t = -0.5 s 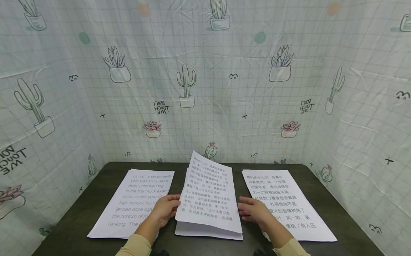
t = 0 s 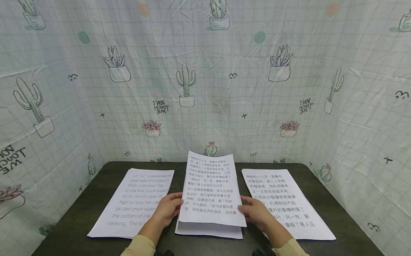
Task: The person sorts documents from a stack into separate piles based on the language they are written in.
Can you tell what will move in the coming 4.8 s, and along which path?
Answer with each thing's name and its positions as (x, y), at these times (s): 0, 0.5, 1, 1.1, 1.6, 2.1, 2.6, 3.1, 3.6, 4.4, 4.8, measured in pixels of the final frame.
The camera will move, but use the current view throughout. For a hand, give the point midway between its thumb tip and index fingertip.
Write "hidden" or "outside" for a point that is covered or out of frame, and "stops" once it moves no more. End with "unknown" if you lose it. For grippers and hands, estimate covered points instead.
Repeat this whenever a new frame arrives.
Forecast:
sheet of paper with Chinese text: (211, 189) (225, 187) (246, 188) (250, 188) (267, 190) (277, 197) (281, 201) stops
left hand: (192, 197) (205, 198) (225, 197) (229, 197) (244, 200) (256, 206) (262, 210) (263, 211) (260, 207) (233, 192) (216, 190)
right hand: (245, 202) (259, 200) (281, 200) (286, 201) (303, 205) (315, 209) (321, 212) (322, 212) (325, 206) (305, 196) (289, 193)

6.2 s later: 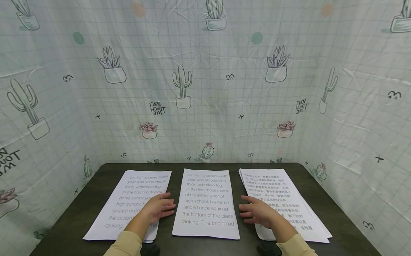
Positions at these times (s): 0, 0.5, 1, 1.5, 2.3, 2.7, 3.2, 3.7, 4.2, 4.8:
sheet of paper with English text: (206, 201) (208, 201) (211, 202) (209, 194) (187, 184) (170, 186) (155, 187) (143, 190) (135, 194) (132, 202)
left hand: (179, 197) (184, 203) (190, 206) (189, 200) (167, 193) (149, 195) (134, 196) (122, 199) (115, 202) (111, 205)
right hand: (247, 201) (243, 205) (242, 207) (242, 201) (220, 194) (204, 195) (189, 197) (177, 200) (169, 204) (164, 211)

